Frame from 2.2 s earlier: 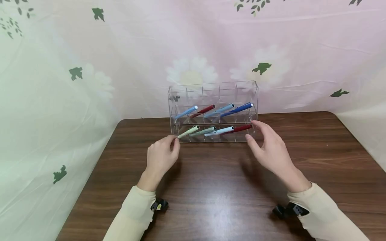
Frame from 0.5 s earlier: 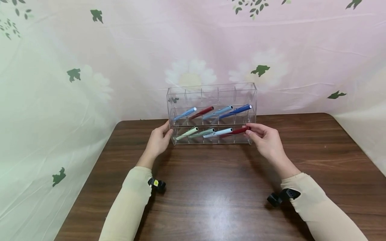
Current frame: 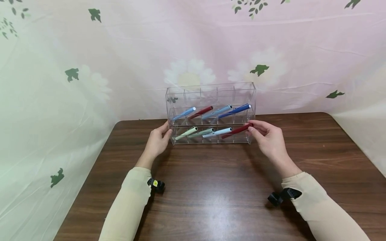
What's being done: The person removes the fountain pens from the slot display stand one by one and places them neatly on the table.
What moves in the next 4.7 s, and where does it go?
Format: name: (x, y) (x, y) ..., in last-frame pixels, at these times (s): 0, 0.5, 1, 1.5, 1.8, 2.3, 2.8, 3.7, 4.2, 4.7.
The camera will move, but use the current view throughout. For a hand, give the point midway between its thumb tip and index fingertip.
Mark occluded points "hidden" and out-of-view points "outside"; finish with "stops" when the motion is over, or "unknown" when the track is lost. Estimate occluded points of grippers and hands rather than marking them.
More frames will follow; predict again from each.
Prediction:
dark red fountain pen: (237, 131) (239, 129) (243, 126) (249, 123) (253, 123) (263, 130) (264, 139) (267, 152) (264, 154) (260, 155)
right hand: (253, 125) (255, 122) (260, 118) (267, 113) (271, 112) (274, 115) (271, 121) (264, 134) (263, 137) (262, 139)

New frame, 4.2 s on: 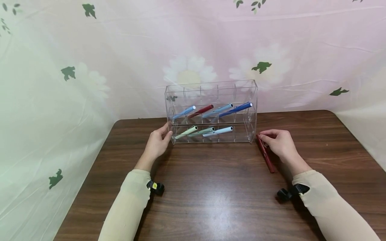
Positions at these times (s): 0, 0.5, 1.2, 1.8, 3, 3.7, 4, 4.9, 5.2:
right hand: (264, 136) (263, 138) (266, 137) (268, 134) (260, 127) (258, 118) (258, 110) (252, 104) (252, 104)

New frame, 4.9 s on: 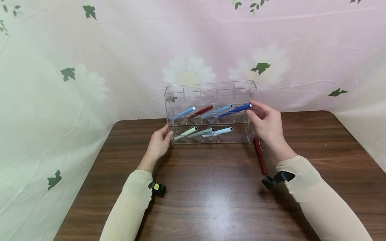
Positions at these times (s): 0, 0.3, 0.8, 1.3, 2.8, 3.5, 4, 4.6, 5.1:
dark blue fountain pen: (235, 110) (235, 110) (234, 110) (234, 110) (252, 103) (260, 110) (267, 118) (270, 129) (271, 138)
right hand: (252, 105) (252, 105) (250, 105) (250, 104) (271, 96) (279, 97) (282, 103) (283, 113) (280, 121)

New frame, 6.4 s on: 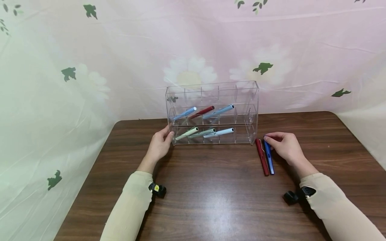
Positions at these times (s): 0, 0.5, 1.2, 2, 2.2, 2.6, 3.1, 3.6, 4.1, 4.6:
right hand: (269, 138) (269, 140) (274, 134) (268, 130) (266, 130) (256, 131) (245, 131) (238, 130) (235, 131) (234, 131)

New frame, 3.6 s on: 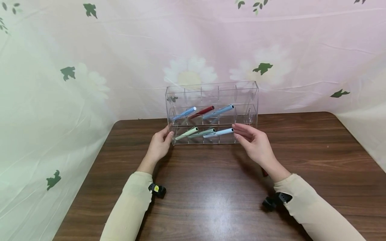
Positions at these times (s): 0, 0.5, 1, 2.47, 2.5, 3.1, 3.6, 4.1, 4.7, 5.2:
pale blue fountain pen: (219, 133) (219, 133) (219, 133) (237, 127) (238, 127) (250, 132) (262, 137) (272, 144) (280, 151) (279, 154)
right hand: (238, 131) (235, 131) (233, 131) (254, 120) (255, 120) (266, 119) (275, 119) (279, 122) (283, 128) (284, 132)

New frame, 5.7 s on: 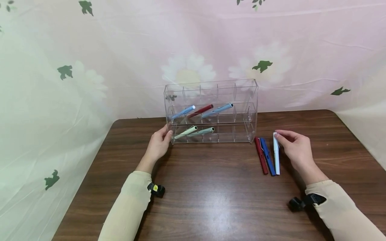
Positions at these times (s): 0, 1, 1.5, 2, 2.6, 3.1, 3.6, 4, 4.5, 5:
right hand: (280, 133) (274, 137) (278, 137) (275, 134) (273, 133) (269, 132) (264, 132) (259, 131) (253, 124) (246, 111)

